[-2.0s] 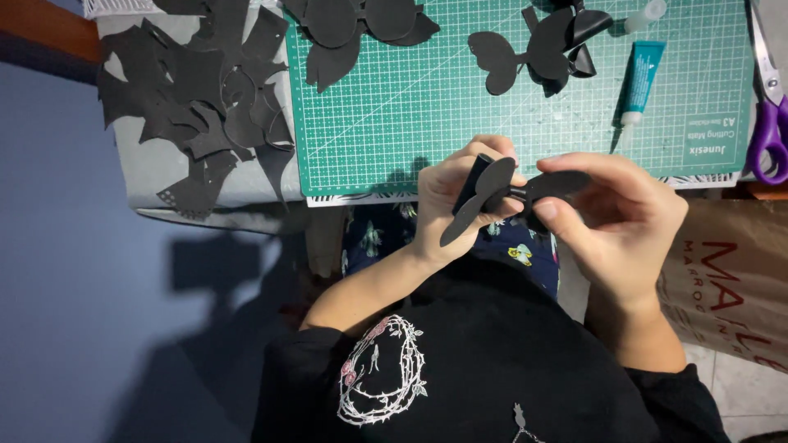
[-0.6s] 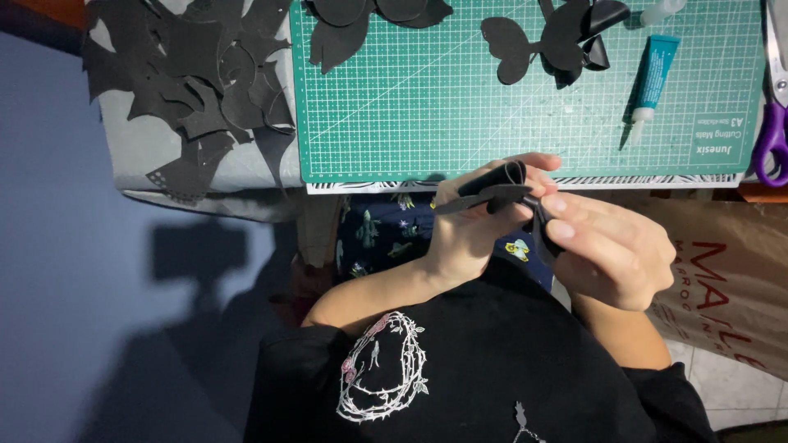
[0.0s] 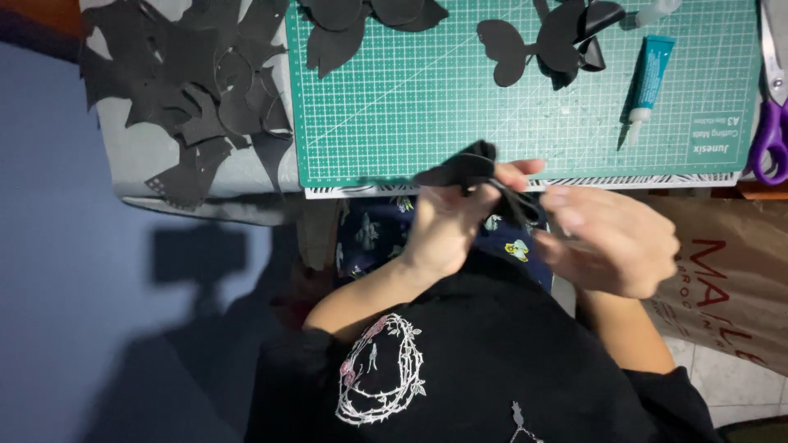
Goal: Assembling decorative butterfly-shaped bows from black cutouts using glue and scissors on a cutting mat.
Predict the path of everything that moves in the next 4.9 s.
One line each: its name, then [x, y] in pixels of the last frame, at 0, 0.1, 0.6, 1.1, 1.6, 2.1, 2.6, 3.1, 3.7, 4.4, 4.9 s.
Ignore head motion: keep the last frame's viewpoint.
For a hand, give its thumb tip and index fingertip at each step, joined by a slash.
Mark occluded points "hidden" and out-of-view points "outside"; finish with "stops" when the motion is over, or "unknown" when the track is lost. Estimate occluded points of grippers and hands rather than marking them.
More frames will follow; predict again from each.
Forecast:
layered black butterfly bow: [492, 185] [462, 184] [436, 196] [440, 197] [443, 198] [425, 194] [441, 196] [456, 195] [457, 206] [458, 209] [463, 203]
flat black butterfly cutout: [531, 49] [531, 49] [531, 49] [551, 12] [506, 2] stops
small glossy black bow: [577, 64] [577, 64] [577, 64] [577, 64] [571, 59] [585, 59] [586, 78] hidden hidden [582, 75] [582, 75]
narrow black strip: [540, 9] [540, 9] [540, 9] [540, 9] [540, 9] [540, 9] [540, 9] [552, 38] [548, 26] [614, 6] [532, 326]
left hand: [488, 195]/[501, 183] [459, 194]/[472, 182] [442, 205]/[450, 199] [446, 207]/[456, 200] [450, 210]/[461, 202] [432, 196]/[441, 183] [449, 205]/[458, 195] [461, 211]/[473, 192] [459, 223]/[475, 207] [464, 222]/[478, 214] [474, 215]/[478, 187]
right hand: [546, 220]/[577, 209] [613, 211]/[637, 201] [591, 78]/[608, 51] [593, 3]/outside [546, 53]/[544, 42] [516, 209]/[516, 202] [579, 78]/[593, 68] [568, 48]/[584, 31] [583, 31]/[590, 5] [628, 57]/[636, 23] [542, 285]/[638, 252]

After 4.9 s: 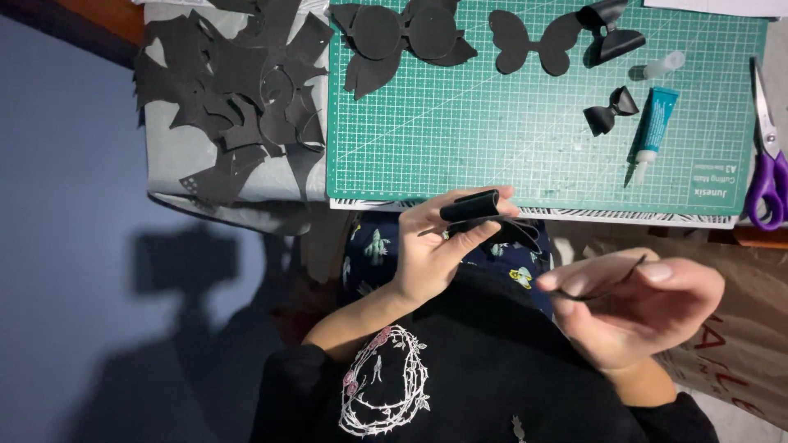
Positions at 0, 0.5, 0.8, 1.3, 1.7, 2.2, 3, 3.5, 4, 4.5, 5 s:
layered black butterfly bow: [489, 218] [481, 217] [483, 216] [490, 218] [490, 217] [491, 216] [492, 215] [493, 216] [486, 216] [486, 215] [477, 189]
narrow black strip: [600, 289] [545, 247] [532, 234] [536, 234] [538, 240] [542, 242] [543, 247] [549, 253] [645, 259] [727, 137] [773, 67]
left hand: [498, 229]/[504, 204] [494, 229]/[499, 204] [493, 226]/[499, 204] [503, 228]/[504, 203] [503, 228]/[505, 203] [502, 228]/[506, 202] [503, 226]/[507, 201] [503, 228]/[507, 197] [492, 229]/[510, 220] [489, 227]/[508, 220] [476, 202]/[490, 194]
right hand: [560, 300]/[655, 272] [526, 253]/[618, 258] [517, 240]/[610, 245] [517, 234]/[606, 240] [518, 237]/[595, 249] [522, 240]/[590, 253] [521, 235]/[586, 285] [531, 240]/[574, 283] [607, 241]/[695, 267] [703, 182]/[773, 201] [759, 95]/[755, 86]

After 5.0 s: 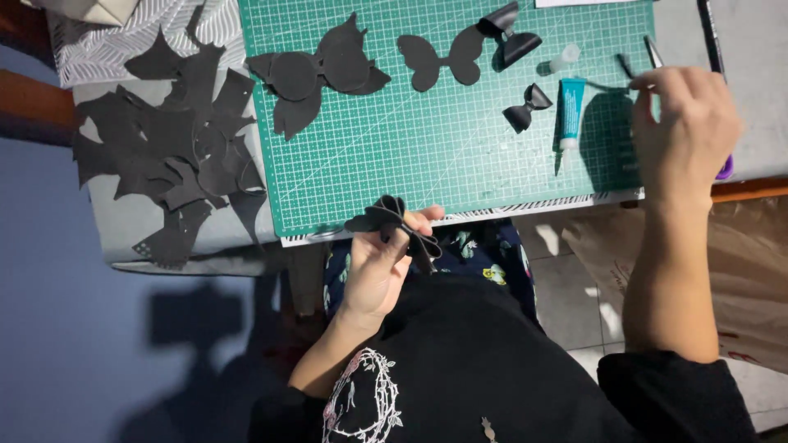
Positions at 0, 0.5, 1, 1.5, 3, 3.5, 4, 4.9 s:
layered black butterfly bow: [400, 224] [399, 221] [399, 223] [395, 219] [435, 181] [443, 185] stops
narrow black strip: [630, 73] [611, 90] stops
left hand: [399, 236]/[414, 226] [400, 224]/[415, 222] [402, 222]/[416, 220] [401, 221]/[414, 222] [444, 185]/[456, 181] [447, 187]/[461, 182] stops
right hand: [650, 88]/[643, 82] [546, 260]/[542, 250] [448, 287]/[431, 285] [390, 308]/[384, 310] [507, 262]/[490, 255] [517, 169]/[499, 167] [494, 174]/[481, 177] [489, 174]/[478, 179]

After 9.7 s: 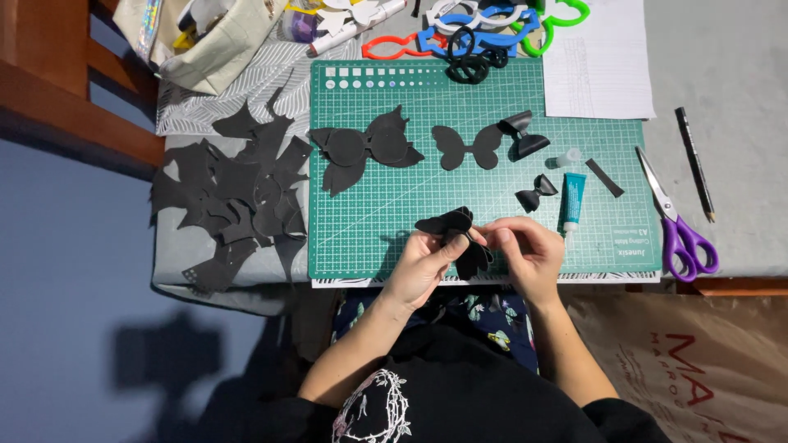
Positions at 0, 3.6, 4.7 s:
right hand: [502, 226]/[492, 226] outside/[387, 432] [496, 253]/[492, 271]

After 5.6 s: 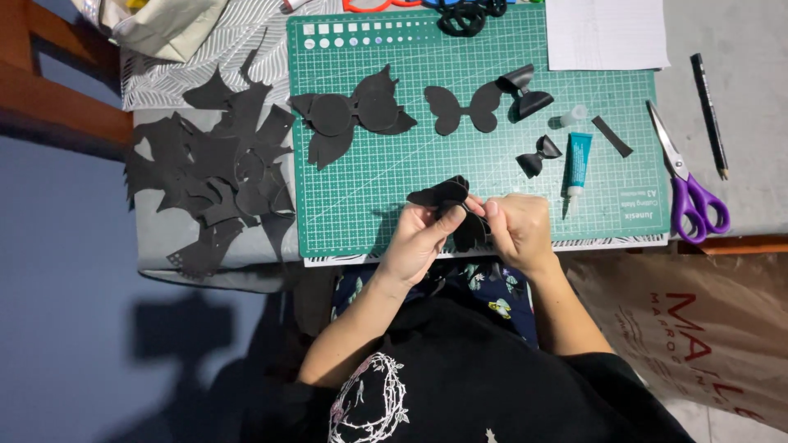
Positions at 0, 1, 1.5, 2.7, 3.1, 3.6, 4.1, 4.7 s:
layered black butterfly bow: [458, 207] [458, 214] [485, 200] [482, 231] [482, 231] [480, 228] [474, 219] [476, 229]
left hand: [465, 211]/[475, 206] [463, 216]/[472, 202] [457, 240]/[417, 162] [484, 243]/[481, 221] [487, 252]/[482, 214] [467, 232]/[475, 207] [456, 220]/[465, 208] [461, 224]/[468, 213]
right hand: [491, 198]/[503, 232] [484, 230]/[503, 216] [510, 214]/[525, 207] [506, 233]/[521, 222] [507, 231]/[521, 225] [509, 249]/[506, 252] [494, 227]/[517, 178] [469, 229]/[483, 227]

